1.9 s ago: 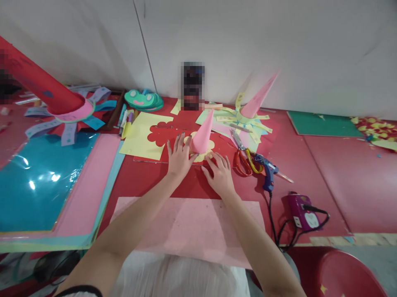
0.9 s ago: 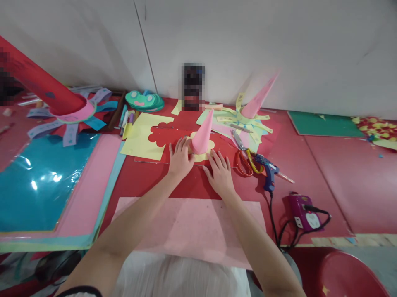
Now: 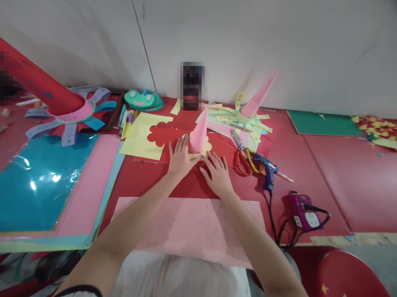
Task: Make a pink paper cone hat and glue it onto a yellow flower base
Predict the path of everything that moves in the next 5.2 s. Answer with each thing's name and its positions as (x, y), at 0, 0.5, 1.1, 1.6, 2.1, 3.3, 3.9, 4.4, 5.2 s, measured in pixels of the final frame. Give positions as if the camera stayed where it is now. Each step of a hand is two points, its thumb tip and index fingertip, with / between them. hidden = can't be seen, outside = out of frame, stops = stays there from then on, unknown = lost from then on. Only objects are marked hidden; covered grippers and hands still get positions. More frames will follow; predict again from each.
pink paper cone on yellow flower base: (199, 137) (196, 137) (200, 136) (206, 141) (204, 141) (203, 139) (203, 139) (203, 138) (203, 136)
blue hot glue gun: (269, 169) (269, 169) (269, 169) (269, 169) (269, 169) (269, 169) (269, 169) (269, 169) (257, 160)
left hand: (198, 153)/(190, 136) (195, 148)/(185, 133) (190, 150)/(187, 135) (191, 153)/(194, 138) (185, 146)/(187, 134) (192, 154)/(190, 142) unknown
right hand: (202, 168)/(202, 156) (205, 167)/(199, 159) (206, 165)/(202, 159) (208, 164)/(212, 150) (207, 164)/(210, 153) (207, 153)/(210, 144) (206, 154)/(211, 142) (206, 154)/(208, 144) (253, 159)/(252, 154)

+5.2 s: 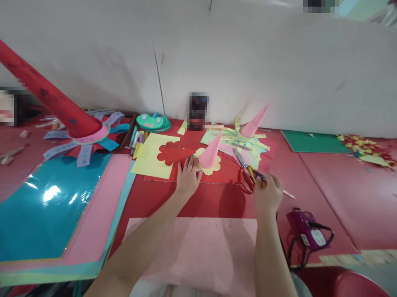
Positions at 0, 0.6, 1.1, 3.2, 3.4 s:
pink paper cone on yellow flower base: (210, 154) (208, 155) hidden (200, 151) (200, 151)
blue hot glue gun: (262, 177) (271, 184) (292, 175) (282, 179) (282, 179)
right hand: (258, 177)/(256, 172) (272, 190)/(270, 196) (290, 185)/(287, 189) (219, 165)/(215, 160) (218, 166)/(214, 161)

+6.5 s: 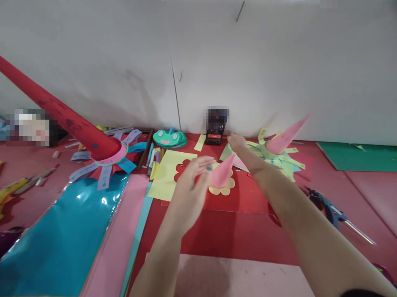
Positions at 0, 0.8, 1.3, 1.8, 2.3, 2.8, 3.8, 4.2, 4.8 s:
pink paper cone on yellow flower base: (221, 174) (228, 177) (226, 182) stops
stack of peach paper strips: (231, 138) (234, 160) (238, 183) (241, 181) (239, 188) (243, 188) (244, 181) (250, 181) (250, 184)
left hand: (209, 166)/(216, 157) (230, 176)/(238, 168) (228, 175)/(236, 166) (229, 176)/(235, 165) (232, 170)/(230, 149) (236, 175)/(230, 152) (234, 179)/(234, 156) stops
right hand: (229, 139)/(225, 140) (240, 160)/(235, 155) (241, 189)/(235, 181) (236, 191)/(229, 184) (249, 196)/(238, 185) (247, 194)/(238, 185) (242, 190)/(236, 183) (248, 187)/(243, 179) (245, 186)/(251, 177)

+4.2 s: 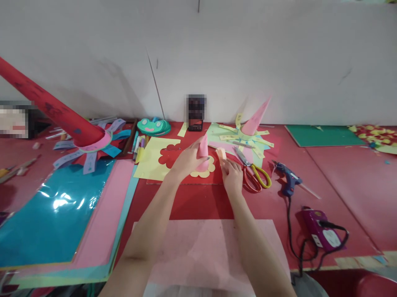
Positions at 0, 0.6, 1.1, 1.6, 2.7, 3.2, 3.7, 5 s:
stack of peach paper strips: (221, 157) (221, 159) (219, 156) (216, 150) (219, 153) stops
left hand: (208, 156)/(206, 135) (208, 156)/(207, 135) (207, 156)/(208, 135) (208, 157)/(208, 135) (208, 156)/(205, 133) (212, 149)/(206, 136) (209, 148)/(209, 132) (211, 147)/(213, 144)
right hand: (224, 165)/(220, 159) (221, 164)/(226, 156) (225, 164)/(225, 158) (222, 155)/(221, 149) (224, 159)/(225, 154) (215, 169)/(214, 166) (215, 168)/(213, 165) (210, 171)/(208, 166)

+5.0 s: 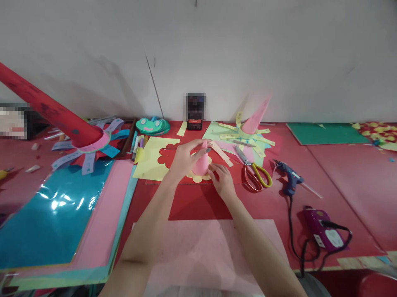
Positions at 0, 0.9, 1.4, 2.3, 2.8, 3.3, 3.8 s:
single peach paper strip: hidden hidden hidden hidden (224, 147) (225, 148) (239, 150)
left hand: (210, 146)/(213, 144) (209, 147)/(206, 138) (209, 149)/(209, 138) (201, 141)/(199, 129) (200, 140)/(200, 130) (199, 139)/(199, 129) (198, 138)/(200, 135)
right hand: (209, 170)/(207, 166) (228, 163)/(226, 162) (228, 160)/(226, 159) (220, 151)/(224, 152) (224, 149)/(226, 155) (228, 148)/(226, 152) (241, 153)/(239, 155)

